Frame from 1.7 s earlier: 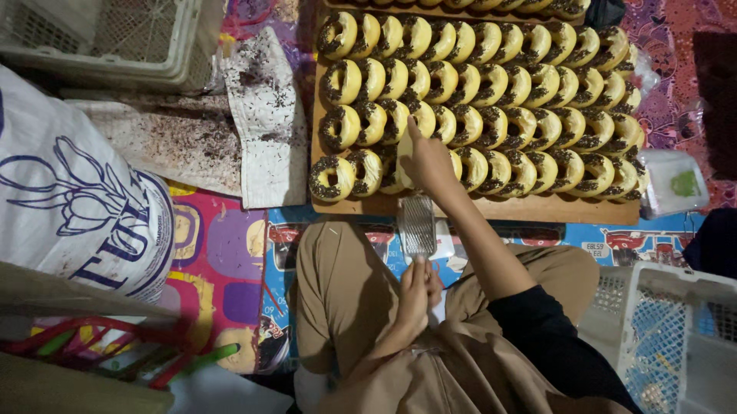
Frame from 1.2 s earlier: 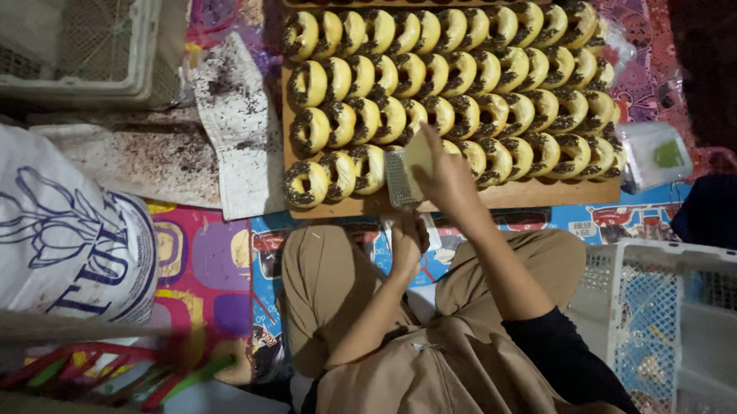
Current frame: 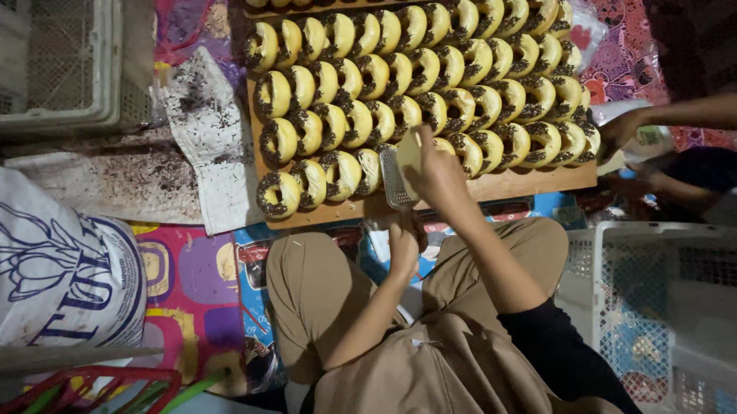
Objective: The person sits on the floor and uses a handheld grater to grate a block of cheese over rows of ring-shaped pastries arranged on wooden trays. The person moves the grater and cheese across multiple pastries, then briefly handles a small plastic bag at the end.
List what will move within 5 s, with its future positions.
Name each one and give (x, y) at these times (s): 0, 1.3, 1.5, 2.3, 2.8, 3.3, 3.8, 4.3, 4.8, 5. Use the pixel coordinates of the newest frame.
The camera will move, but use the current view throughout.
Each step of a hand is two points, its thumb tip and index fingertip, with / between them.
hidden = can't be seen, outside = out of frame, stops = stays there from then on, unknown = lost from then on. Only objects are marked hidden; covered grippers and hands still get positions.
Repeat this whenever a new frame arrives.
small metal hand grater: (396, 179) (423, 223) (424, 210) (425, 189) (420, 179) (416, 171) (440, 210) (437, 173) (441, 188) (456, 198)
pale yellow cheese block: (410, 159) (408, 145) (437, 143) (492, 185) (441, 168) (434, 158) (417, 142) (453, 152) (440, 153) (438, 142)
left hand: (405, 211)/(415, 225) (425, 252)/(434, 267) (426, 241)/(436, 256) (428, 218)/(437, 233) (428, 207)/(439, 227) (428, 200)/(438, 213) (440, 229)/(447, 235) (448, 200)/(455, 213) (456, 199)/(463, 213) (461, 216)/(472, 227)
right hand: (406, 168)/(414, 128) (407, 155)/(413, 112) (430, 154)/(445, 108) (499, 171)/(492, 165) (444, 186)/(457, 138) (434, 179)/(440, 133) (429, 153)/(418, 109) (452, 168)/(454, 122) (443, 155)/(432, 115) (446, 138)/(435, 105)

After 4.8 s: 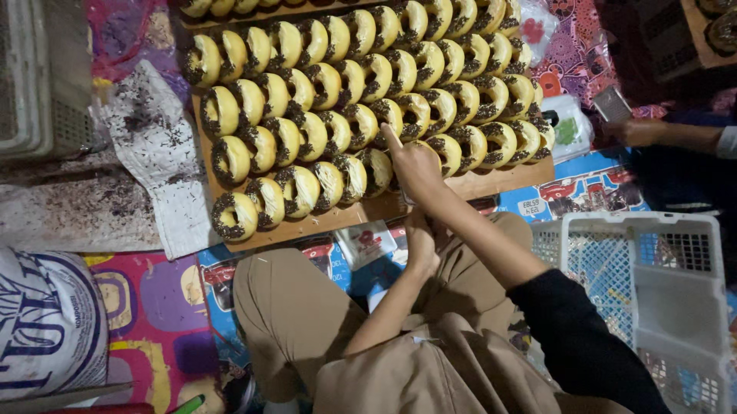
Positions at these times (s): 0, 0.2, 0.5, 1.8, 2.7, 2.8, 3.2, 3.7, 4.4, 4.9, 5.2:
small metal hand grater: (407, 193) (422, 203) (432, 194) (420, 215) (419, 177) (431, 205) (452, 186) (439, 168) (470, 163) (467, 165) (481, 193)
pale yellow cheese block: (401, 159) (398, 147) (449, 141) (405, 142) (426, 147) (425, 144) (471, 145) (450, 142) (509, 134) (484, 127) (508, 122)
left hand: (422, 203)/(430, 217) (429, 220)/(440, 231) (434, 225)/(443, 238) (424, 243)/(435, 253) (435, 201)/(443, 218) (436, 223)/(446, 238) (454, 213)/(464, 227) (451, 190)/(463, 203) (473, 193)/(482, 207) (474, 194)/(484, 201) (480, 220)/(485, 237)
right hand: (405, 160)/(389, 121) (405, 143)/(391, 111) (445, 152)/(451, 102) (411, 155)/(406, 112) (430, 157)/(431, 116) (430, 155)/(432, 114) (467, 157)/(484, 114) (451, 153)/(462, 113) (501, 143)/(521, 100) (483, 135)/(501, 101) (503, 129)/(522, 92)

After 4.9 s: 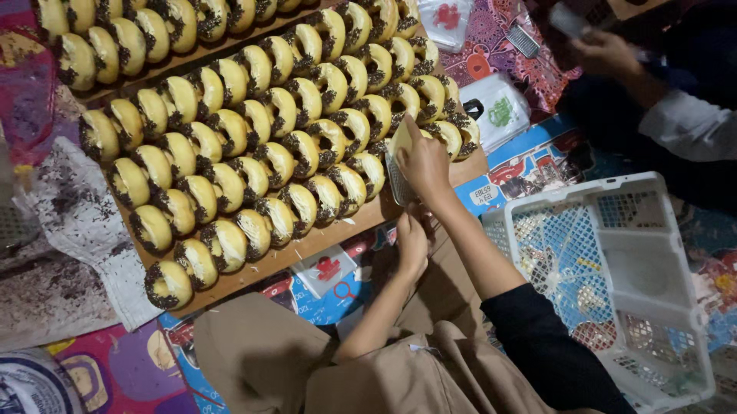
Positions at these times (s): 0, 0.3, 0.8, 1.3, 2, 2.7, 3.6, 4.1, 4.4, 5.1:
small metal hand grater: (398, 181) (416, 208) (421, 153) (445, 189) (449, 151) (472, 138) (428, 226) (188, 224) (173, 226) (166, 234)
pale yellow cheese block: (402, 143) (419, 137) (438, 132) (445, 124) (459, 125) (502, 123) (505, 102) (184, 200) (134, 221) (155, 198)
left hand: (412, 208)/(423, 213) (420, 236)/(429, 251) (433, 177)/(447, 189) (450, 216)/(455, 234) (465, 173)/(475, 180) (481, 168)/(489, 176) (423, 254)/(429, 271) (209, 253)/(228, 266) (202, 249)/(214, 245) (191, 246)/(207, 248)
right hand: (403, 151)/(411, 113) (415, 145)/(425, 104) (433, 141)/(450, 104) (441, 130)/(454, 92) (460, 132)/(472, 95) (495, 125)/(514, 92) (498, 106)/(515, 74) (185, 208)/(171, 157) (133, 226)/(108, 182) (157, 199)/(141, 163)

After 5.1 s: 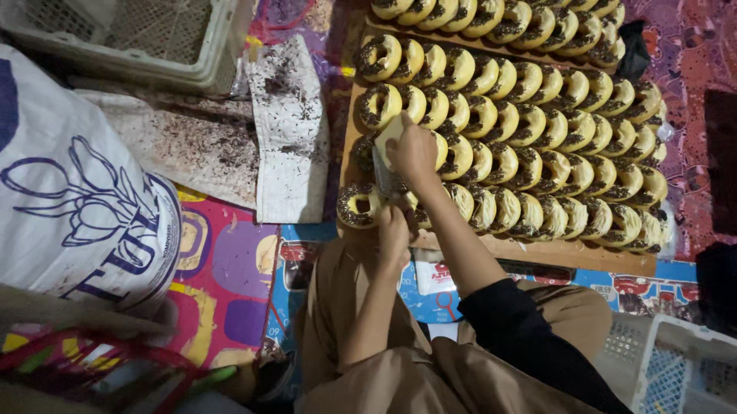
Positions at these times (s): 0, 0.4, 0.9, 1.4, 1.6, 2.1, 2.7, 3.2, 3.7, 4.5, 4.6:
small metal hand grater: (385, 175) (420, 190) (406, 157) (421, 199) (411, 231) (329, 109) (334, 102) (355, 88) (304, 111) (398, 168) (409, 161)
pale yellow cheese block: (390, 141) (423, 127) (420, 144) (424, 137) (457, 134) (491, 198) (506, 201) (517, 209) (459, 228) (458, 177) (447, 157)
left hand: (395, 197)/(407, 207) (418, 218)/(427, 235) (416, 184)/(430, 197) (423, 226)/(428, 246) (406, 264)/(410, 284) (371, 163)/(342, 150) (377, 156)/(341, 141) (384, 144)/(360, 133) (326, 155)/(336, 170) (394, 203)/(407, 222) (406, 191)/(418, 199)
right hand: (392, 143)/(406, 109) (418, 129)/(433, 99) (419, 150)/(435, 117) (422, 136)/(432, 102) (456, 142)/(453, 122) (506, 206)/(493, 191) (502, 213)/(526, 200) (512, 220)/(531, 212) (472, 216)/(457, 219) (454, 195)/(478, 156) (441, 175)/(466, 130)

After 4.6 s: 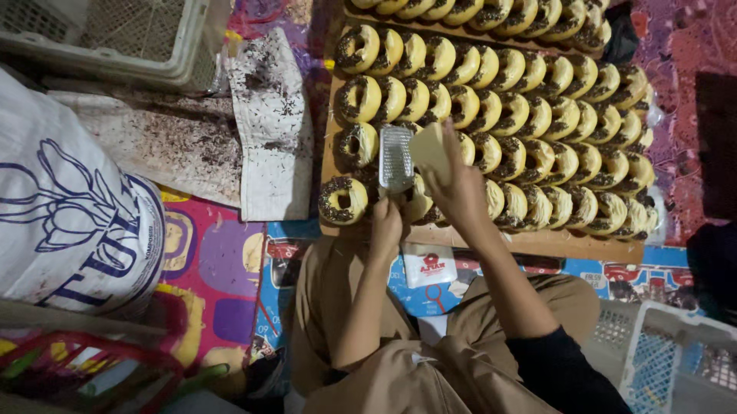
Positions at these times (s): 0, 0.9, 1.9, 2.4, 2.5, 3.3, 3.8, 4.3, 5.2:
small metal hand grater: (395, 159) (397, 160) (414, 153) (425, 190) (431, 199) (435, 164) (463, 185) (457, 170) (479, 170)
pale yellow cheese block: (431, 153) (399, 135) (428, 144) (426, 129) (446, 132) (448, 138) (495, 145) (470, 148) (504, 158)
left hand: (393, 189)/(406, 196) (407, 178)/(419, 194) (424, 180)/(438, 196) (425, 218)/(434, 236) (430, 228)/(439, 246) (443, 190)/(453, 197) (459, 215)/(467, 230) (465, 196)/(473, 209) (486, 196)/(496, 209)
right hand: (426, 171)/(449, 125) (401, 147)/(404, 108) (422, 162)/(433, 120) (423, 136)/(431, 101) (441, 140)/(452, 104) (446, 151)/(456, 115) (488, 154)/(504, 116) (468, 161)/(478, 128) (496, 171)/(511, 137)

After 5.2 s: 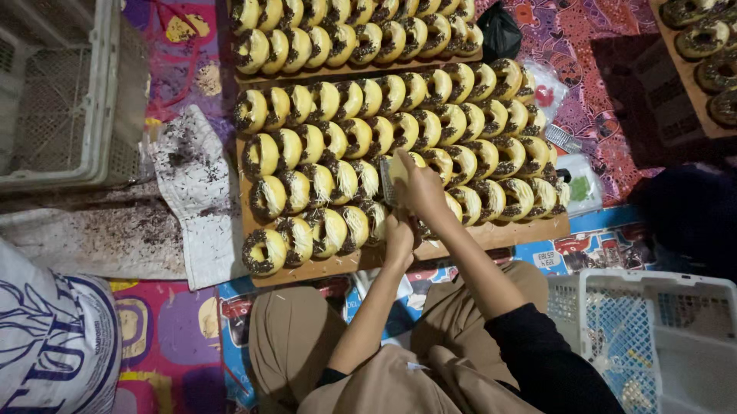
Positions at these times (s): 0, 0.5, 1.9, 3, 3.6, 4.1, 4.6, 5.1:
small metal hand grater: (389, 182) (407, 221) (441, 174) (451, 171) (477, 229) (473, 167) (509, 219) (498, 162)
pale yellow cheese block: (401, 168) (399, 162) (462, 157) (469, 154) (473, 150) (487, 153) (494, 144) (524, 149)
left hand: (402, 204)/(415, 213) (411, 249)/(419, 263) (448, 197)/(457, 207) (463, 191)/(472, 206) (479, 262)/(486, 277) (490, 190)/(500, 199) (508, 250)/(517, 264) (509, 188)/(518, 197)
right hand: (398, 181)/(401, 147) (396, 166)/(401, 136) (455, 169)/(463, 138) (464, 163)/(469, 135) (468, 155)/(473, 132) (484, 162)/(490, 135) (489, 149)/(500, 128) (520, 155)/(531, 134)

